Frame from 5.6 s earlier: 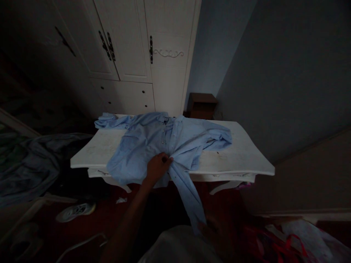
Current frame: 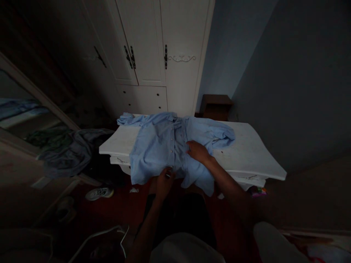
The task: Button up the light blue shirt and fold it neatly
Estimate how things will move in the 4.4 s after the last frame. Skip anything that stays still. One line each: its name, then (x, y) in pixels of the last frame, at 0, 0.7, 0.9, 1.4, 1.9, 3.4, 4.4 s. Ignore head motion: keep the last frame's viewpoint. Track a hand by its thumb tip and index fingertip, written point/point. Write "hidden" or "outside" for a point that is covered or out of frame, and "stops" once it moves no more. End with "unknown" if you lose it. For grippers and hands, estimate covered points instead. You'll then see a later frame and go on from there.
left hand: (175, 173)/(172, 169) (172, 168)/(171, 175) (170, 167)/(169, 174) stops
right hand: (187, 151)/(185, 145) (185, 139)/(185, 142) (183, 128)/(181, 129) (185, 164)/(173, 162) (183, 164)/(182, 167) (191, 167)/(190, 170) (171, 167)/(172, 167)

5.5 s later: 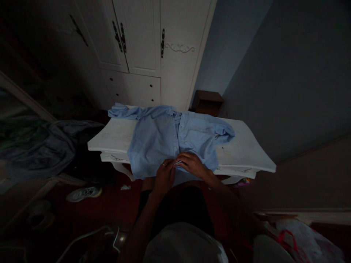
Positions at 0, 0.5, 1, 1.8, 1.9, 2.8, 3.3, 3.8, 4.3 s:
right hand: (176, 164)/(175, 163) (176, 162)/(175, 160) (177, 163)/(175, 162) (178, 161)/(175, 160) (178, 161)/(174, 160) (182, 164)/(178, 163) (184, 162)/(178, 163) (183, 162)/(178, 163) (184, 164)/(181, 158)

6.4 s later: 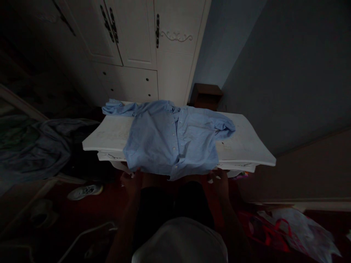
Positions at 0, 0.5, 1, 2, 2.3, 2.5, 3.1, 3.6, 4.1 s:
right hand: (210, 171)/(211, 170) (223, 170)/(224, 174) (219, 188)/(215, 188) (180, 126)/(178, 128) (181, 116)/(180, 117) (183, 121)/(179, 121) (184, 148)/(176, 151) (179, 151)/(178, 153) (179, 152)/(177, 153)

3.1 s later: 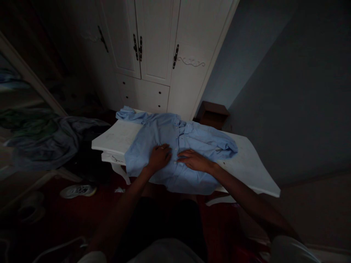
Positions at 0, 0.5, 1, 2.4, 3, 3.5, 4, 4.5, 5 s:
left hand: (171, 154)/(172, 149) (173, 162)/(176, 160) (174, 163)/(176, 163) (175, 163)/(178, 165) (175, 163)/(179, 164) (178, 169)/(180, 164) (175, 166)/(176, 160) (174, 166)/(176, 163) (174, 167)/(175, 164)
right hand: (185, 162)/(177, 163) (180, 164)/(178, 166) stops

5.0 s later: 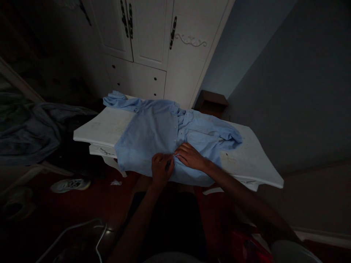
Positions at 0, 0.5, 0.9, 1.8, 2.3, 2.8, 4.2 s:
left hand: (172, 160)/(174, 157) (172, 160)/(173, 158) (172, 160)/(173, 158) (173, 156)/(168, 154) (172, 156)/(171, 153) (175, 166)/(175, 156) (155, 151)/(151, 141)
right hand: (176, 157)/(174, 157) (177, 157)/(173, 157) (177, 157)/(173, 157) (176, 160)/(176, 158) (176, 159)/(175, 158) (176, 159)/(175, 154) (218, 181)/(220, 176)

